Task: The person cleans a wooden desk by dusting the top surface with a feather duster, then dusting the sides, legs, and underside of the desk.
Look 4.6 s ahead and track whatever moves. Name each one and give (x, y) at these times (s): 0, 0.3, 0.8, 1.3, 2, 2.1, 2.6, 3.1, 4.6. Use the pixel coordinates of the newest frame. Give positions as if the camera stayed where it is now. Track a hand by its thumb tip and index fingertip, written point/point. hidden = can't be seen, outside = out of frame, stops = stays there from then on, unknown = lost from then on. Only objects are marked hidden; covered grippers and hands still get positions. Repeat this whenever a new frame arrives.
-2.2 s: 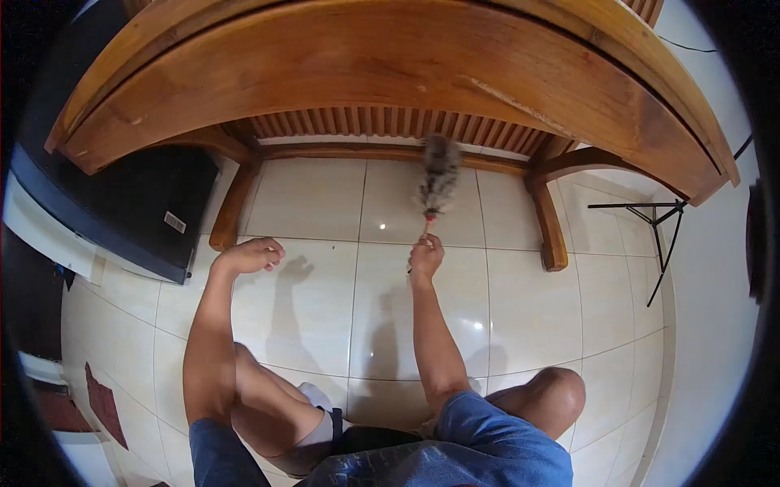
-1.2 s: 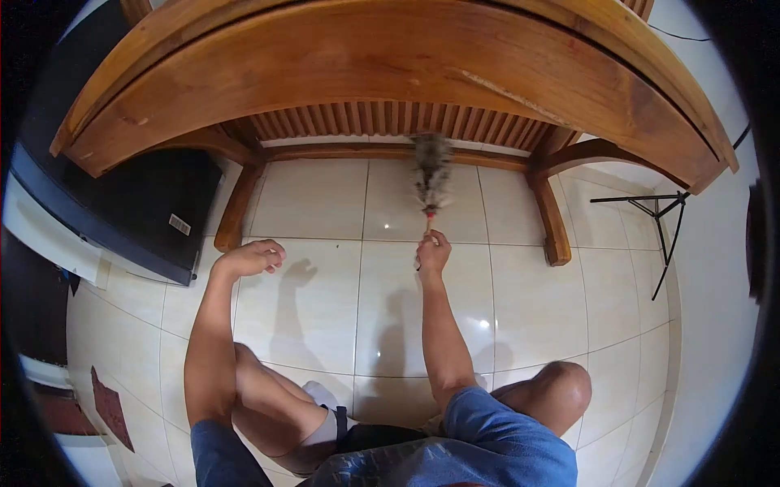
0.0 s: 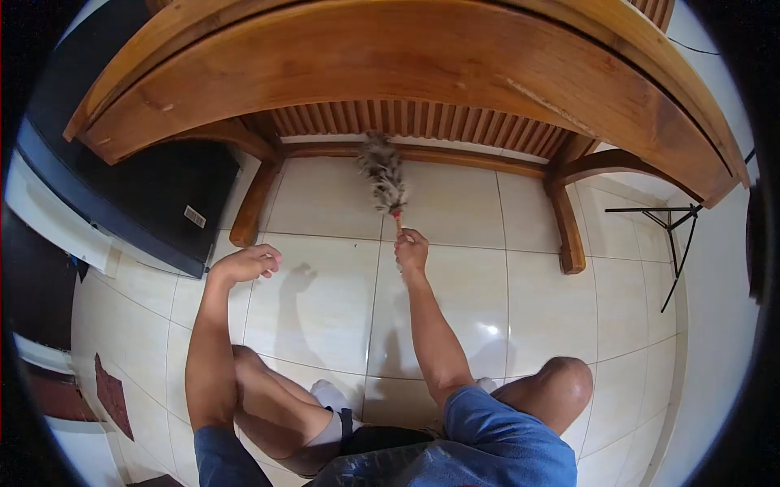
feather duster: (388, 185) (421, 198) (478, 204) (445, 196) (475, 190) (444, 184) (431, 183) (476, 187) (455, 163)
left hand: (277, 262)/(279, 261) (286, 256)/(290, 257) (311, 253)/(310, 254) (308, 253)/(307, 252) (307, 250)/(306, 251) (306, 251)/(305, 252) (309, 251)/(308, 252) (309, 251)/(307, 253) (355, 251)/(343, 247)
right hand: (401, 234)/(399, 233) (428, 250)/(427, 247) (461, 252)/(461, 244) (445, 247)/(445, 244) (459, 237)/(460, 233) (450, 238)/(450, 234) (450, 235)/(449, 234) (460, 234)/(459, 232) (453, 227)/(455, 224)

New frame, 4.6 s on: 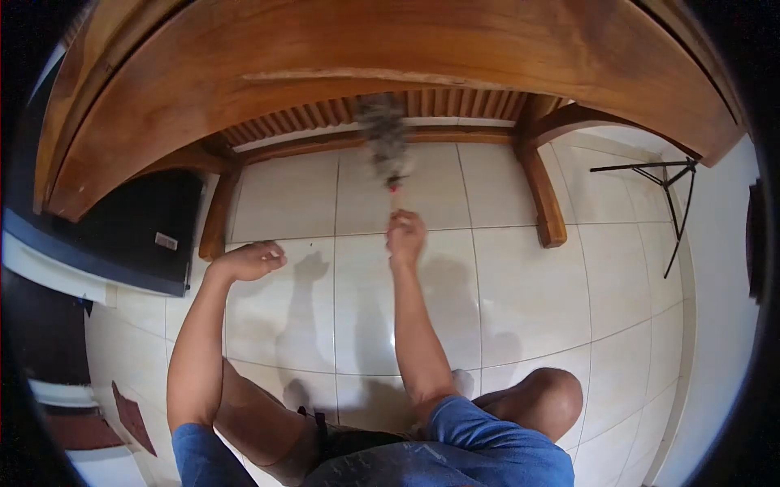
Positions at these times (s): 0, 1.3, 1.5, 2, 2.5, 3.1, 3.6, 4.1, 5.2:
feather duster: (388, 146) (307, 178) (305, 180) (263, 182) (236, 187) (282, 184) (353, 192) (266, 194) (234, 165)
left hand: (284, 261)/(279, 257) (213, 306)/(221, 292) (211, 312)/(219, 297) (190, 316)/(192, 308) (187, 321)/(188, 313) (189, 317)/(192, 308) (191, 310)/(196, 302) (192, 306)/(197, 298) (192, 296)/(198, 290)
right hand: (394, 217)/(397, 213) (327, 228)/(328, 225) (307, 230)/(309, 231) (265, 229)/(267, 229) (249, 221)/(251, 222) (290, 234)/(291, 235) (339, 245)/(343, 241) (264, 235)/(268, 233) (255, 212)/(256, 209)

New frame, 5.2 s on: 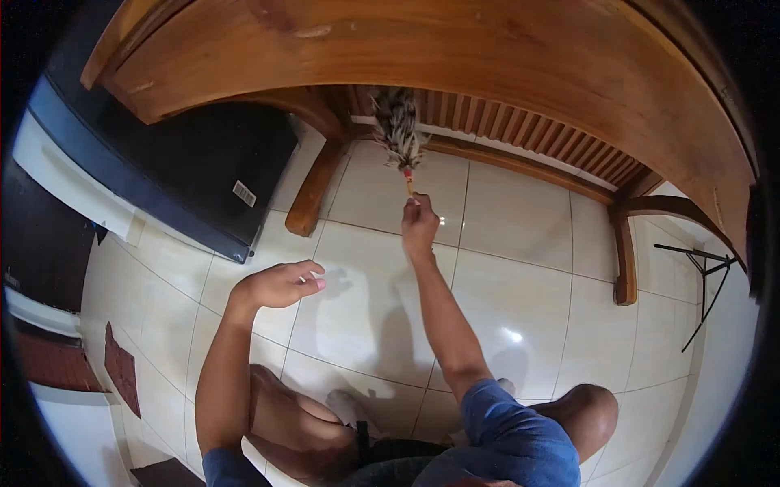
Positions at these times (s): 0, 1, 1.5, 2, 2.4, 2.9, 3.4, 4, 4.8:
feather duster: (401, 139) (413, 120) (407, 131) (413, 124) (435, 120) (403, 132) (405, 125) (438, 122) (409, 128)
left hand: (322, 284)/(318, 274) (287, 277)/(282, 267) (273, 273)/(271, 264) (255, 281)/(258, 270) (261, 277)/(264, 269) (254, 285)/(257, 275) (263, 283)/(266, 274) (272, 283)/(275, 275) (255, 300)/(257, 286)
right hand: (411, 201)/(413, 198) (472, 153)/(467, 142) (458, 163)/(449, 147) (469, 161)/(462, 146) (472, 163)/(463, 145) (441, 159)/(434, 147) (455, 167)/(445, 149) (494, 162)/(485, 148) (443, 135)/(441, 126)

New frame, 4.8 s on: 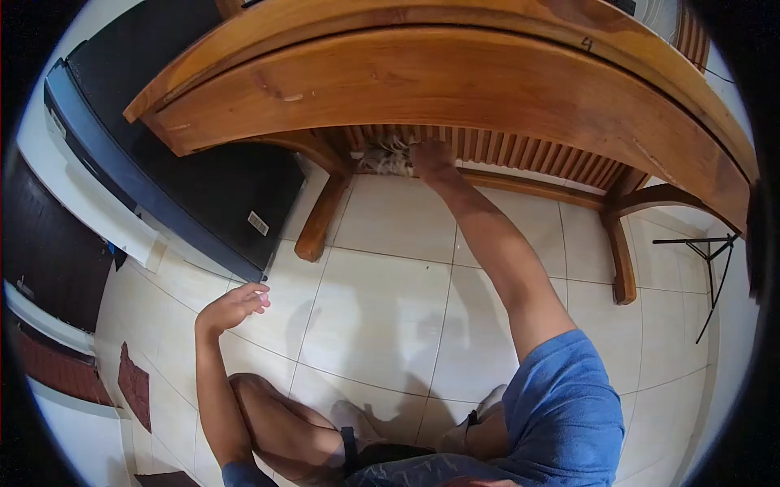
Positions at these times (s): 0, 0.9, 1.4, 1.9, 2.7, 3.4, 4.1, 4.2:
feather duster: (391, 157) (421, 160) (432, 151) (449, 150) (461, 145) (485, 146) (507, 164) (493, 151)
left hand: (264, 299)/(267, 292) (275, 298)/(277, 291) (288, 297)/(289, 292) (284, 293)/(281, 291) (303, 295)/(301, 290) stops
right hand: (420, 160)/(419, 153) (446, 158)/(446, 154) (464, 150)/(467, 140) (484, 146)/(485, 135) (507, 152)/(512, 137) (525, 133)/(529, 115) (534, 155)/(542, 147) (537, 157)/(546, 149)

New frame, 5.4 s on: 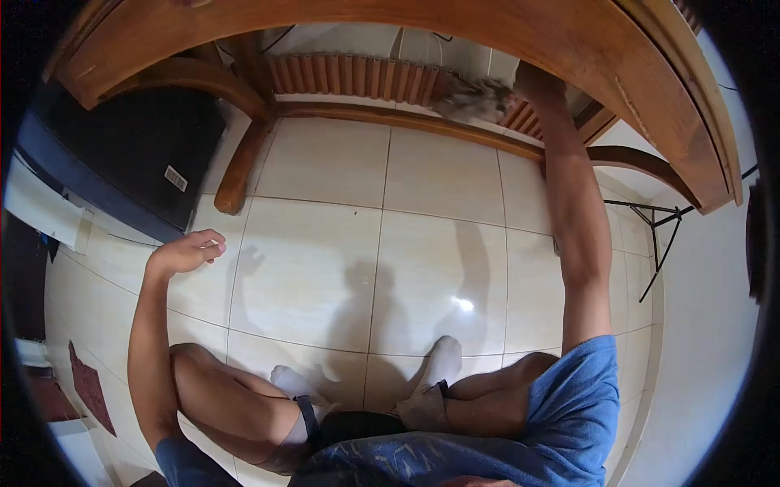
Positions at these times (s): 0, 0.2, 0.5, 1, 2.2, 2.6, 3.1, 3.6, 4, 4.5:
feather duster: (480, 99) (467, 93) (494, 104) (452, 85) (499, 108) (544, 130) (503, 112) (407, 111) (369, 110) (282, 128)
left hand: (220, 250)/(220, 246) (223, 252)/(222, 249) (226, 250)/(224, 247) (224, 252)/(222, 248) (227, 251)/(225, 247) (231, 248)/(228, 245) (234, 241)/(232, 239) (223, 240)/(219, 229) (242, 253)/(238, 238) (218, 251)/(212, 238)
right hand: (522, 76)/(525, 58) (507, 83)/(520, 57) (521, 77)/(531, 54) (507, 80)/(518, 59) (536, 100)/(546, 86) (555, 110)/(562, 111) (520, 84)/(529, 66) (449, 121)/(456, 107) (414, 123)/(419, 120) (303, 168)/(305, 168)

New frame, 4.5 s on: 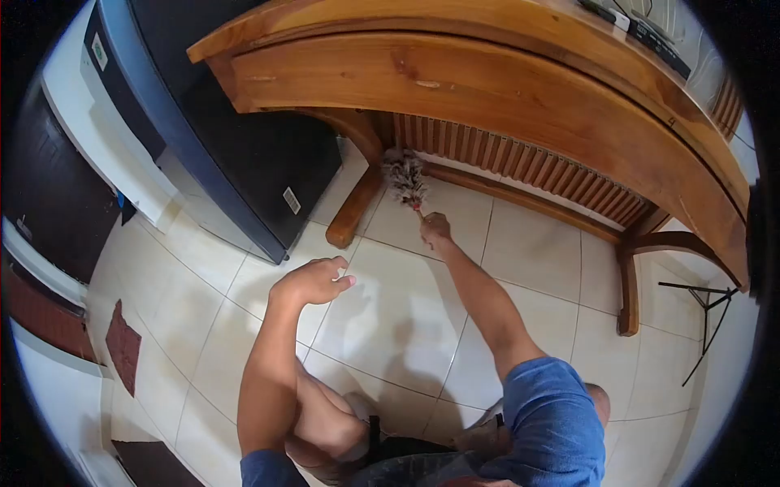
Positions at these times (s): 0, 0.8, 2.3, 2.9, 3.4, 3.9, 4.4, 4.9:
feather duster: (407, 184) (356, 255) (384, 201) (364, 248) (365, 249) (363, 239) (360, 241) (367, 229)
left hand: (352, 280)/(343, 267) (336, 279)/(327, 268) (351, 282)/(340, 272) (351, 281)/(342, 270) (343, 283)/(333, 272) stops
right hand: (421, 224)/(422, 224) (415, 276)/(414, 276) (426, 234)/(423, 231) (421, 261)/(421, 260) (423, 257)/(421, 256) (420, 257)/(418, 256) (415, 260)/(418, 259) (428, 251)/(427, 251)

